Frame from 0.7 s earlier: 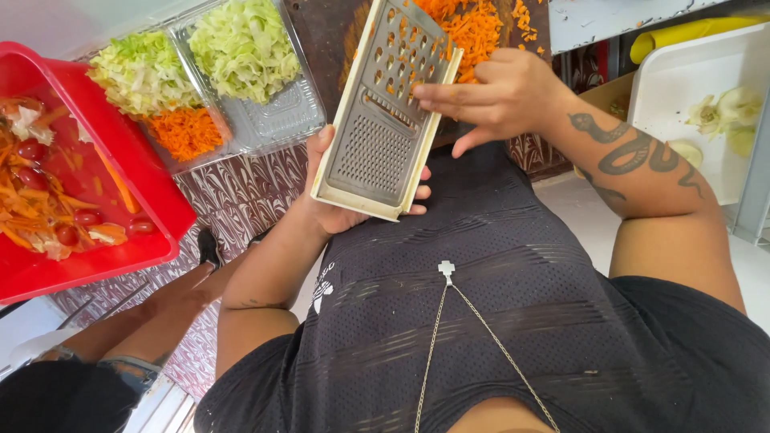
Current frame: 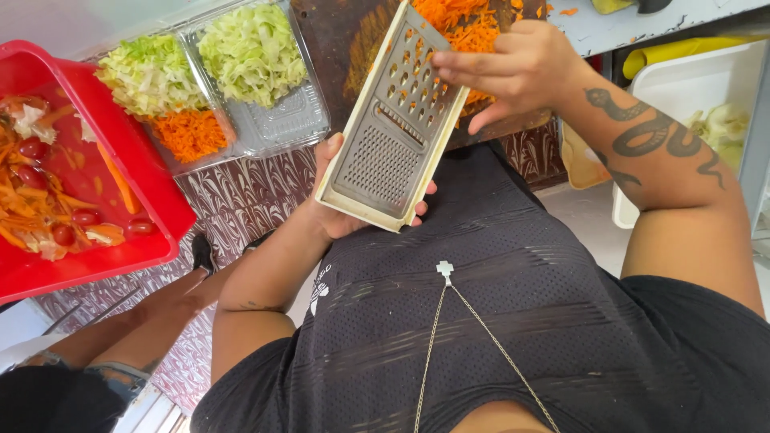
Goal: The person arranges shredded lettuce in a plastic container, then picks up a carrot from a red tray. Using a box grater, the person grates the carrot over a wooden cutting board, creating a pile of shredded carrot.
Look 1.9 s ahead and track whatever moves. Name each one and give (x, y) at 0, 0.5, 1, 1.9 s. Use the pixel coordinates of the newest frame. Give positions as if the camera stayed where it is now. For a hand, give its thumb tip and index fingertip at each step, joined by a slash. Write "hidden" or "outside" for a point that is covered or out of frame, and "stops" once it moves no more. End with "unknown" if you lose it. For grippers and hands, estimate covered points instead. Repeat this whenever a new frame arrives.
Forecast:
right hand: (467, 140)/(439, 71) (452, 130)/(427, 54) (446, 129)/(415, 56) (454, 149)/(438, 79)

